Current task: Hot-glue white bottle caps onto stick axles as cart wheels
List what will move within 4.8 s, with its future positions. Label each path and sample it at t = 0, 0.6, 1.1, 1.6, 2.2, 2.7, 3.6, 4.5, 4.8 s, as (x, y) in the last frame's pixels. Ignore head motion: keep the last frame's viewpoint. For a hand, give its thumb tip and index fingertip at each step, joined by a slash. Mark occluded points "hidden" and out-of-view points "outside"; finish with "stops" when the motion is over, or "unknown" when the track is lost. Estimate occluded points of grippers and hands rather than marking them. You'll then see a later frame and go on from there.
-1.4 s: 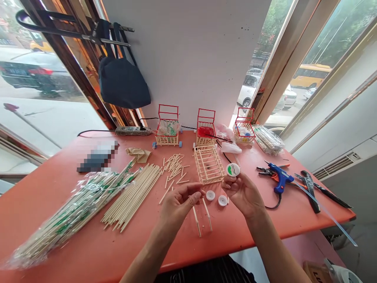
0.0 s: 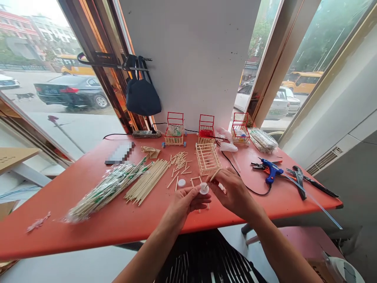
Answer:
white bottle cap: (204, 189) (198, 164) (199, 168) (197, 169) (194, 167) (191, 166) hidden (190, 172) (191, 167)
wooden axle stick: (213, 178) (206, 154) (207, 159) (205, 160) (195, 160) (191, 159) hidden (187, 166) (188, 161)
left hand: (205, 185)/(207, 193) (197, 159)/(201, 169) (198, 163)/(202, 173) (197, 163)/(201, 173) (192, 161)/(196, 171) (191, 162)/(192, 169) unknown
right hand: (211, 183)/(209, 188) (202, 158)/(201, 161) (203, 160)/(201, 163) (201, 161)/(200, 165) (212, 158)/(209, 158) (237, 132)/(238, 129) (240, 133)/(241, 132) (238, 131)/(238, 130) (239, 130)/(239, 129)

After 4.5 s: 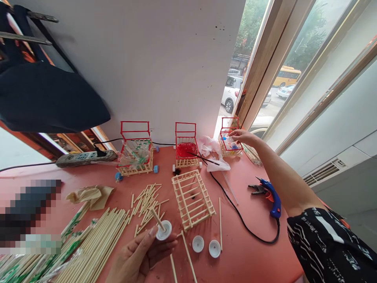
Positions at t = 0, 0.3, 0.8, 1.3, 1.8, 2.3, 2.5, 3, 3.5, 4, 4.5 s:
white bottle cap: (164, 230) (164, 231) (164, 233) (162, 233) (160, 238) (162, 272) (175, 281) outside outside (224, 255) (232, 180)
wooden axle stick: (158, 219) (159, 219) (160, 221) (160, 217) (157, 218) (161, 248) (176, 255) (199, 268) (206, 271) (244, 233) hidden
white bottle cap: hidden hidden hidden (230, 154) (232, 219) (227, 226) (228, 236) stops
left hand: (159, 222)/(163, 218) (163, 227)/(167, 233) (163, 227)/(168, 224) (159, 228)/(166, 230) (158, 232)/(163, 231) (162, 258)/(168, 255) (174, 260)/(181, 258) (186, 269)/(196, 264) (192, 273)/(200, 274) (181, 262)/(193, 237) (185, 269)/(189, 253)
right hand: (227, 138)/(227, 137) (229, 138)/(228, 137) (227, 141)/(227, 138) (235, 156)/(228, 152) (239, 218)/(227, 208) (232, 232)/(223, 221) (226, 245)/(218, 223) (190, 279)/(189, 263) (194, 282)/(195, 269) (222, 242)/(220, 233) (230, 177)/(232, 177)

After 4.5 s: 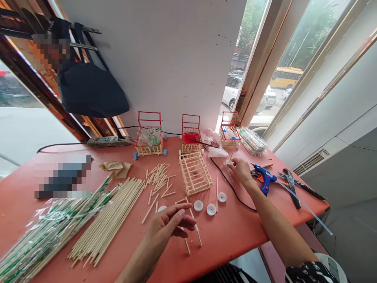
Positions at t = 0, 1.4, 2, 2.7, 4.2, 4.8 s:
white bottle cap: (222, 197) (222, 197) (222, 197) (218, 209) (209, 217) (209, 214)
left hand: (189, 208)/(192, 206) (186, 210)/(190, 207) (186, 211)/(189, 209) (211, 217)/(210, 196) (206, 216)/(211, 210) (199, 217)/(210, 212)
right hand: (228, 163)/(230, 163) (227, 163)/(229, 160) (226, 202)/(220, 189) (224, 207)/(213, 209) (215, 213)/(203, 223) (214, 209)/(204, 219)

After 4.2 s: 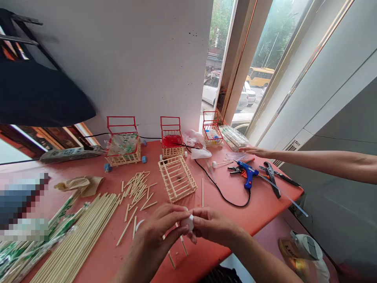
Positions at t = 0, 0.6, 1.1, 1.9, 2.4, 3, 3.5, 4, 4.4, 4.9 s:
white bottle cap: (191, 223) (191, 219) (186, 222) (184, 224) (184, 226) (183, 228) (184, 217) (184, 218) (190, 226) (189, 227)
left hand: (187, 223)/(192, 215) (180, 225)/(191, 218) (186, 221)/(187, 215) (186, 221)/(191, 216) (187, 226)/(190, 216) (185, 230)/(185, 222) (183, 223)/(187, 203) (184, 218)/(189, 209) (191, 227)/(193, 218) (195, 233)/(194, 216)
right hand: (195, 219)/(185, 231) (194, 215)/(186, 226) (190, 218)/(179, 225) (187, 219)/(181, 226) (188, 223)/(183, 229) (185, 226)/(182, 236) (191, 213)/(177, 222) (180, 220)/(177, 225) (180, 230)/(180, 236) (189, 216)/(183, 237)

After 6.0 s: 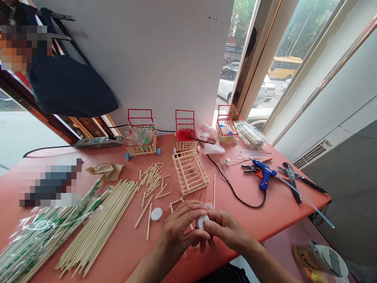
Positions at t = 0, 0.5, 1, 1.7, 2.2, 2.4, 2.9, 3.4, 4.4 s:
white bottle cap: (203, 222) (197, 216) (196, 220) (192, 213) (189, 205) (183, 200) (168, 178) stops
blue hot glue gun: (265, 172) (265, 172) (264, 174) (274, 169) (264, 167) (251, 164) (209, 162) (204, 178) (201, 178)
left hand: (210, 231)/(209, 215) (203, 223)/(203, 208) (202, 226)/(195, 213) (200, 219)/(192, 208) (198, 213)/(189, 201) (191, 205)/(184, 194) (174, 183)/(168, 174) (173, 184)/(169, 176) (173, 183)/(169, 177)
right hand: (203, 221)/(199, 242) (229, 208)/(217, 214) (266, 177)/(270, 186) (271, 174)/(268, 178) (259, 175)/(257, 177) (248, 172)/(243, 172) (206, 172)/(203, 177) (201, 187)/(203, 194) (200, 187)/(205, 197)

